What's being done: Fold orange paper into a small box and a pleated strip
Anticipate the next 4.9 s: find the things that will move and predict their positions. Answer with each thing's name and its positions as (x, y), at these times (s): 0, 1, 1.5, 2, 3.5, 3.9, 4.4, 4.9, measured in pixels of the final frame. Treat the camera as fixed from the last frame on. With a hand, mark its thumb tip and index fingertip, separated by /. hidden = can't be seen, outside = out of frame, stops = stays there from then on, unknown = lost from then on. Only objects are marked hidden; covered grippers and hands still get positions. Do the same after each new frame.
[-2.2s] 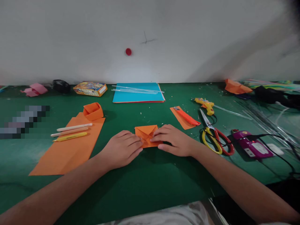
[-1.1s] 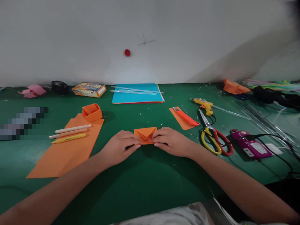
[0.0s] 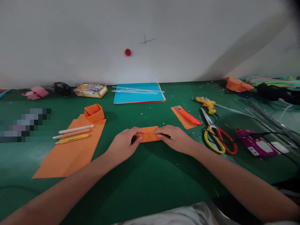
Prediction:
left hand: (140, 137)/(141, 134) (136, 136)/(146, 131) (142, 142)/(151, 138) (143, 141)/(149, 137) (142, 136)/(145, 131) (143, 139)/(146, 137) (143, 149)/(151, 141) (141, 151)/(150, 141)
right hand: (160, 135)/(152, 133) (160, 130)/(152, 127) (159, 131)/(154, 127) (157, 140)/(153, 139) (157, 135)/(153, 134) (157, 134)/(152, 132) (156, 136)/(150, 135) (157, 135)/(150, 135)

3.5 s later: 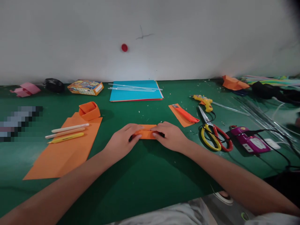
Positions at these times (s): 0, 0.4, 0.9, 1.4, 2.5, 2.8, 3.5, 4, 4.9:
left hand: (139, 134)/(142, 129) (140, 138)/(143, 135) (141, 147)/(148, 139) (138, 149)/(148, 139) (137, 149)/(146, 138) (139, 148)/(146, 139) (149, 158)/(147, 138) (149, 157)/(146, 140) (136, 148)/(146, 140)
right hand: (154, 133)/(150, 132) (154, 133)/(149, 131) (154, 134)/(147, 133) (154, 134)/(147, 133) (154, 133)/(154, 132) (154, 133)/(154, 133) (151, 141)/(149, 139) (153, 141)/(152, 143) (161, 138)/(156, 141)

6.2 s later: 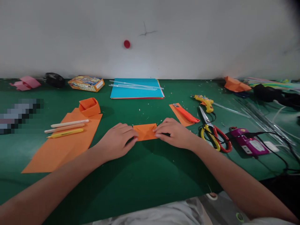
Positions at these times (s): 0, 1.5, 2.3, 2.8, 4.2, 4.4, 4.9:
folded orange paper square: (145, 132) (147, 140) (148, 140) (149, 140) (143, 137) stops
left hand: (135, 138)/(137, 138) (142, 144)/(141, 141) (137, 148)/(144, 143) (135, 153)/(145, 142) (133, 137)/(139, 136) (135, 137)/(139, 133) (128, 136)/(138, 135)
right hand: (156, 135)/(154, 138) (156, 140)/(149, 141) (162, 150)/(151, 147) (153, 153)/(144, 127) (153, 139)/(149, 140) (152, 140)/(143, 133) (151, 139)/(146, 136)

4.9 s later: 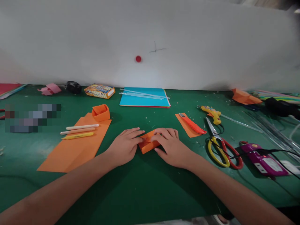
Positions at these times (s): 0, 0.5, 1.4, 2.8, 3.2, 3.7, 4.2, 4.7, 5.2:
folded orange paper square: (149, 142) (153, 144) (153, 146) (153, 142) stops
left hand: (135, 142)/(144, 141) (142, 153)/(141, 148) (143, 155)/(149, 149) (143, 143)/(144, 140) (144, 149)/(143, 148) (143, 143)/(147, 144) (145, 149)/(149, 147) stops
right hand: (158, 147)/(153, 143) (168, 151)/(161, 151) (166, 151)/(157, 148) (164, 144)/(157, 142) (163, 146)/(156, 145) (164, 143)/(157, 143) (165, 143)/(158, 143) (159, 154)/(149, 149) (161, 151)/(149, 149)

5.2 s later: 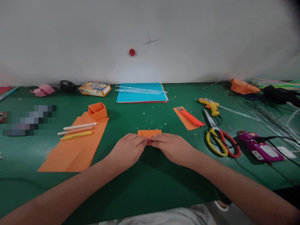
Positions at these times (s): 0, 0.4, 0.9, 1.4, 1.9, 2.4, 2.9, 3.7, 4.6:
left hand: (143, 145)/(146, 142) (146, 154)/(146, 143) (145, 168)/(148, 147) (143, 162)/(148, 146) (134, 147)/(142, 150) (136, 144)/(137, 149) (142, 143)/(146, 140) (142, 146)/(146, 142) (138, 153)/(146, 146)
right hand: (160, 146)/(148, 144) (162, 146)/(148, 145) (161, 149)/(150, 146) (158, 150)/(153, 149) (170, 144)/(165, 150) (170, 143)/(166, 150) (157, 138)/(155, 138) (158, 140)/(152, 134) (157, 147)/(148, 145)

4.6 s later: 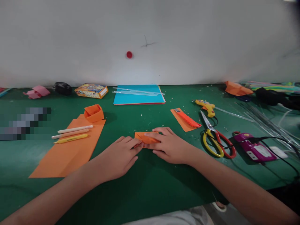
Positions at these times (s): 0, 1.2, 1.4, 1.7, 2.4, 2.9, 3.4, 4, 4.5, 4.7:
folded orange paper square: (146, 140) (142, 141) (144, 141) (140, 137) (139, 123) (140, 124) (143, 126) (142, 126) (142, 126) (144, 128)
left hand: (135, 156)/(144, 149) (134, 147)/(137, 151) (137, 143)/(134, 150) (138, 121)/(138, 127) (133, 117)/(136, 120) (131, 119)/(136, 121) (134, 125)/(139, 121) (134, 126)/(138, 121) (134, 126)/(138, 124) (133, 127)/(140, 126)
right hand: (155, 150)/(145, 148) (150, 151)/(143, 151) (150, 151)/(149, 153) (144, 148)/(144, 148) (143, 129)/(139, 131) (146, 131)/(138, 130) (149, 133)/(140, 131) (148, 133)/(139, 132) (149, 133)/(141, 133) (151, 129)/(143, 117)

